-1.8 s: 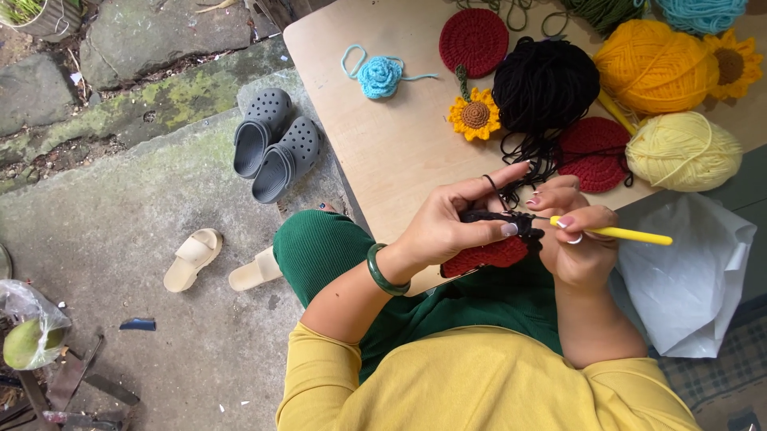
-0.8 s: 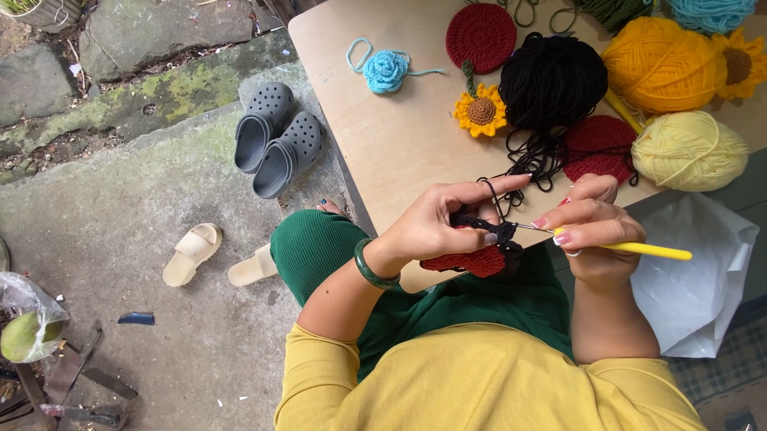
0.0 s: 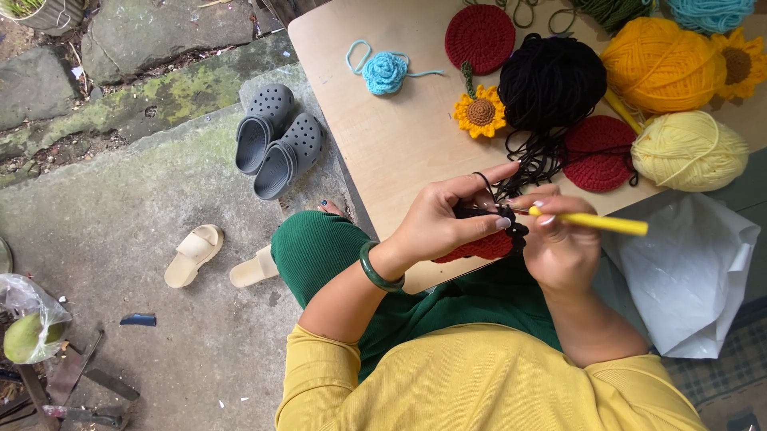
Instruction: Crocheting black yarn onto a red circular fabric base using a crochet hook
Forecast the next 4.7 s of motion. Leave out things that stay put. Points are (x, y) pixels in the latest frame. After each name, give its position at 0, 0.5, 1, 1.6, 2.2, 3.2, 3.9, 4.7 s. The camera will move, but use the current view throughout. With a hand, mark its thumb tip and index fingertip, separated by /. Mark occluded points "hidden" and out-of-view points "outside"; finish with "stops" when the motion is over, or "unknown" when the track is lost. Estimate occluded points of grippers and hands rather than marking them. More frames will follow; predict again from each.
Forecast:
yellow crochet hook: (575, 218) (583, 237) (602, 224) (579, 233) (587, 192) (610, 207) (545, 265) (602, 217)
red crochet circle with black border: (483, 239) (485, 246) (475, 244) (494, 217) (479, 257) (489, 233) (497, 230) (485, 240)
left hand: (507, 225)/(513, 167) (513, 229)/(512, 173) (499, 228)/(496, 228) (498, 211)/(503, 199) (498, 241)/(525, 195) (496, 228)/(522, 194) (519, 219)/(516, 172) (491, 236)/(496, 228)
right hand: (550, 214)/(544, 213) (551, 244)/(546, 238) (566, 227)/(568, 224) (542, 210)/(540, 213) (567, 214)/(549, 211) (564, 215)/(558, 218) (517, 238)/(520, 239) (567, 226)/(561, 223)

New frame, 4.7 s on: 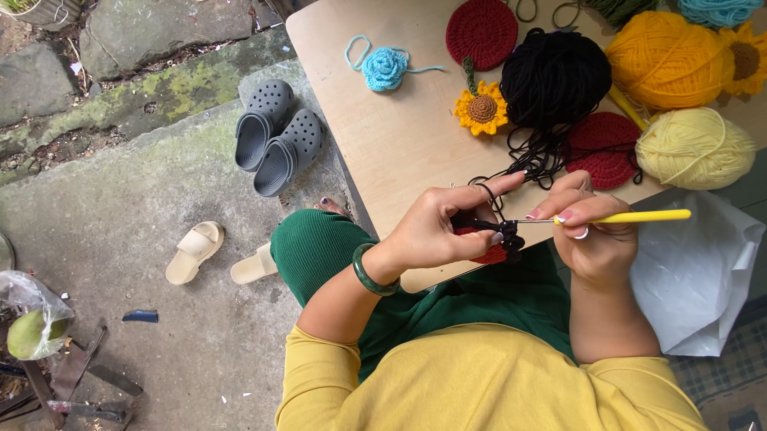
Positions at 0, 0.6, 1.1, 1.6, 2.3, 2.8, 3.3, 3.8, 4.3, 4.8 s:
yellow crochet hook: (605, 218) (606, 236) (580, 201) (552, 284) (562, 275) (598, 229) (602, 203) (604, 206) (599, 198) (555, 128)
red crochet circle with black border: (485, 241) (483, 253) (491, 240) (489, 251) (495, 258) (483, 235) (477, 247) (476, 248) (475, 245) (483, 221)
left hand: (492, 237)/(497, 228) (491, 246)/(524, 202) (497, 236)/(520, 185) (526, 231)/(528, 173) (529, 236)/(524, 173) (504, 221)/(503, 212) (503, 233)/(519, 183) (500, 229)/(521, 182) (497, 224)/(500, 220) (503, 191)/(505, 187)
right hand: (569, 227)/(563, 223) (569, 235)/(567, 245) (563, 210)/(552, 205) (523, 247)/(524, 260) (529, 255)/(530, 254) (562, 226)/(562, 225) (575, 209)/(569, 210) (577, 217)/(566, 208) (576, 208)/(566, 201) (522, 153)/(512, 139)

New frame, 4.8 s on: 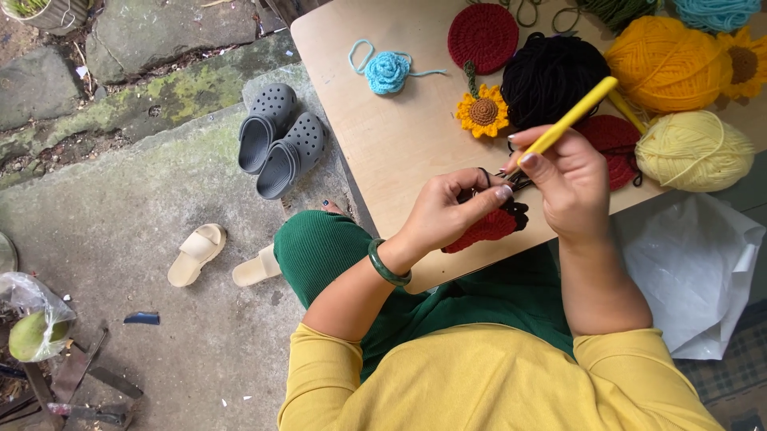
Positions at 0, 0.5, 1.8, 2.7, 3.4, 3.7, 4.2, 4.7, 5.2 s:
yellow crochet hook: (556, 131) (500, 84) (566, 155) (515, 219) (554, 210) (576, 192) (590, 195) (574, 227) (562, 256)
red crochet circle with black border: (485, 223) (477, 199) (473, 209) (475, 195) (489, 211) (491, 215) (473, 213) (476, 203) (493, 225)
left hand: (505, 193)/(507, 189) (475, 153)/(477, 166) (491, 197)/(499, 157) (486, 191)/(495, 143) (509, 206)/(507, 133) (504, 207)/(508, 142) (486, 194)/(501, 155) (491, 191)/(489, 187) (511, 204)/(499, 131)
right hand: (524, 156)/(514, 142) (483, 165)/(488, 163) (524, 167)/(517, 158) (488, 200)/(498, 194) (531, 196)/(541, 197) (553, 190)/(562, 186) (546, 202)/(553, 192) (529, 210)/(540, 208) (528, 224)/(544, 229)

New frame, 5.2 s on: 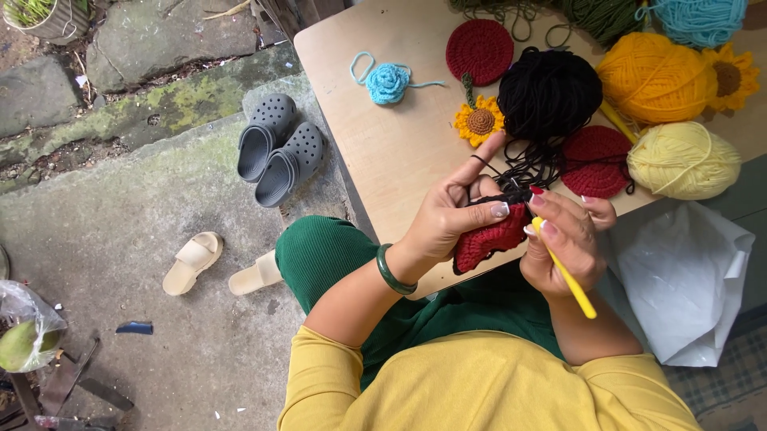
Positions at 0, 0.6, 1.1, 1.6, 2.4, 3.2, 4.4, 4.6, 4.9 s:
yellow crochet hook: (558, 261) (617, 246) (585, 192) (567, 198) (550, 215) (565, 193) (554, 215) (556, 216) (556, 222)
red crochet circle with black border: (491, 231) (480, 244) (500, 222) (495, 223) (478, 233) (496, 248) (488, 255) stops
left hand: (508, 210)/(496, 140) (496, 226)/(517, 169) (510, 227)/(514, 206) (513, 220)/(520, 166) (503, 224)/(507, 157) (465, 221)/(467, 218) (516, 243)/(522, 163) stops
right hand: (525, 230)/(541, 234) (580, 241)/(561, 252) (562, 198)/(558, 191) (539, 197)/(539, 191) (522, 216)/(523, 210) (559, 205)/(551, 201) (545, 219)/(541, 215) stops

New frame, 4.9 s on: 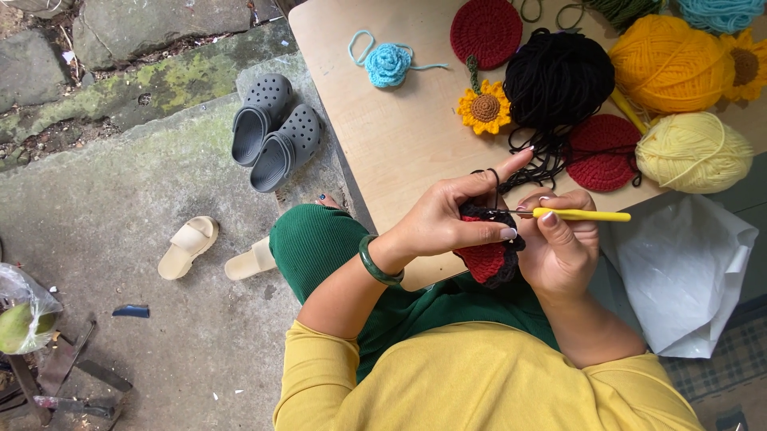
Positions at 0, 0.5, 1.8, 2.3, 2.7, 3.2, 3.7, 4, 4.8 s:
yellow crochet hook: (563, 214) (565, 211) (591, 209) (596, 206) (578, 197) (585, 181) (549, 124) (483, 91) (444, 97)
red crochet circle with black border: (489, 248) (487, 257) (480, 275) (469, 278) (467, 273) (486, 243) (508, 215) (490, 194) (484, 184)
left hand: (519, 240)/(530, 152) (518, 246)/(531, 154) (509, 276)/(547, 190) (495, 287)/(536, 242) (495, 283)/(546, 200) (521, 239)/(539, 164) (501, 179)/(498, 187) (469, 150)/(470, 167) (476, 155)/(478, 158)
right hand: (547, 214)/(551, 210) (547, 215)/(554, 207) (563, 229)/(569, 220) (555, 232)/(563, 219) (553, 220)/(558, 201) (548, 202)/(555, 191) (516, 148)/(520, 132) (511, 150)/(494, 147) (491, 148)/(490, 158)

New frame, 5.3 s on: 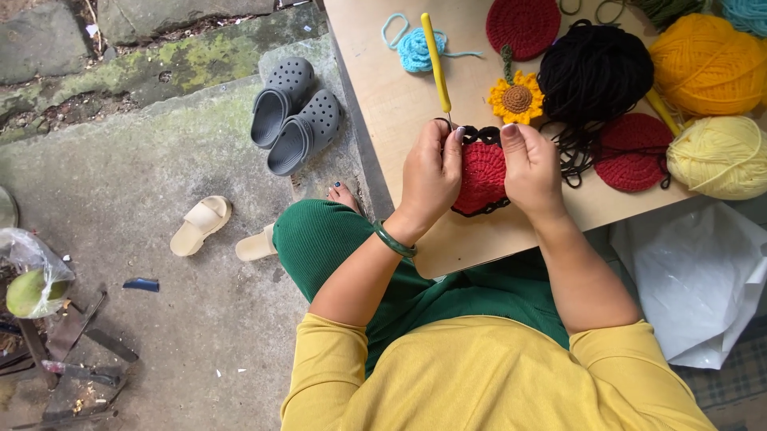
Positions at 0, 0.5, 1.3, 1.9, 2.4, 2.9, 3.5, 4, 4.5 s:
red crochet circle with black border: (481, 172) (450, 168) stops
left hand: (456, 132)/(456, 138) (445, 139)/(428, 137) (430, 150)/(446, 131) (440, 148)/(424, 119) (449, 162)/(432, 125) (357, 391)/(415, 349) outside (444, 182)/(451, 153) (436, 183)/(441, 145)
right hand: (510, 127)/(500, 154) (443, 179)/(446, 135) (458, 175)/(469, 127) (436, 193)/(469, 118) (441, 204)/(474, 120) (523, 210)/(592, 155) (494, 250)/(542, 222) (460, 237)/(476, 169) (457, 236)/(464, 164)

